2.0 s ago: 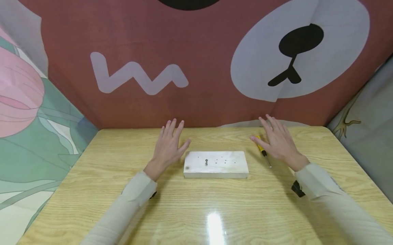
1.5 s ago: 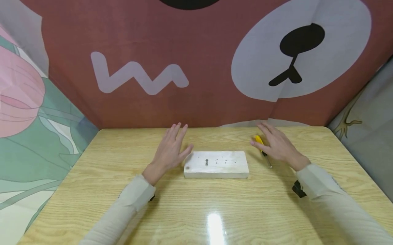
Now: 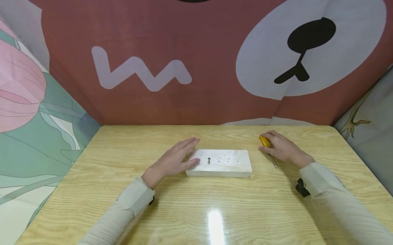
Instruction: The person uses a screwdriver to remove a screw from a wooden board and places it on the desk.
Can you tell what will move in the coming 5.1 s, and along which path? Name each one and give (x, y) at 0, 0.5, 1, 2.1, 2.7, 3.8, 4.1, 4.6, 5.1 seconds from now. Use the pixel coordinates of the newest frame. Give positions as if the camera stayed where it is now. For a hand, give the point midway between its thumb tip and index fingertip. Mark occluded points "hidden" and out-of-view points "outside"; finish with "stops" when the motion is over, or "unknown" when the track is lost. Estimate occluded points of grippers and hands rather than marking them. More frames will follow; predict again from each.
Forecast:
yellow-handled screwdriver: (268, 151) (269, 151) (270, 150) (270, 150) (267, 149) (261, 141) (259, 141) (253, 140) (243, 138)
left hand: (201, 150) (202, 155) (200, 160) unknown
right hand: (262, 142) (263, 141) (264, 141) (262, 147) (262, 146) (256, 137) (255, 137) (250, 136) (242, 133)

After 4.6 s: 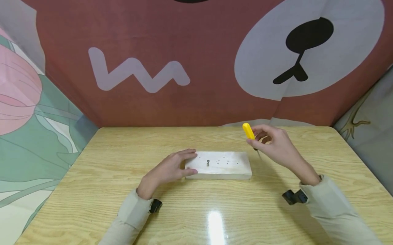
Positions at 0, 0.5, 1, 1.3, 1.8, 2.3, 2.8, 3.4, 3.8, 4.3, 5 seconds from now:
yellow-handled screwdriver: (252, 141) (243, 139) (236, 138) (228, 137) (215, 141) (211, 143) stops
right hand: (250, 137) (241, 134) (235, 131) (229, 131) (215, 136) (210, 139) (207, 140) stops

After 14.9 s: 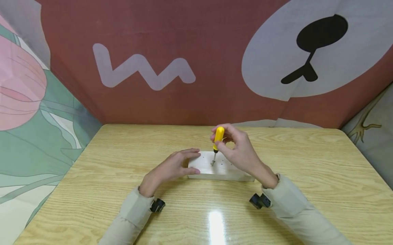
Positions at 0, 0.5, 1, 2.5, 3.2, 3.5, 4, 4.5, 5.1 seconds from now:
yellow-handled screwdriver: (217, 144) (217, 143) (220, 142) (252, 140) (258, 142) (259, 143) (267, 150) (271, 162) (280, 173)
small metal screw: (213, 163) (212, 162) (215, 163) (215, 163) (217, 162) (215, 162) (208, 161) (198, 160) (188, 161)
left hand: (202, 164) (202, 164) (203, 163) (222, 162) (220, 164) (219, 163) (212, 163) (201, 163) (191, 163)
right hand: (215, 137) (214, 137) (216, 133) (245, 134) (252, 135) (254, 136) (260, 141) (263, 149) (270, 159)

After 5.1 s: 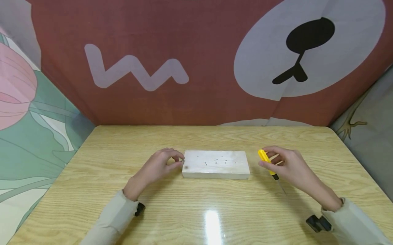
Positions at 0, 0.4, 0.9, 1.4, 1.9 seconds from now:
small metal screw: (182, 161) (178, 161) (177, 166) (176, 170) (176, 171)
left hand: (185, 163) (181, 163) (179, 168) (178, 173) (178, 173)
right hand: (262, 158) (263, 163) (265, 167) (267, 174) (265, 174)

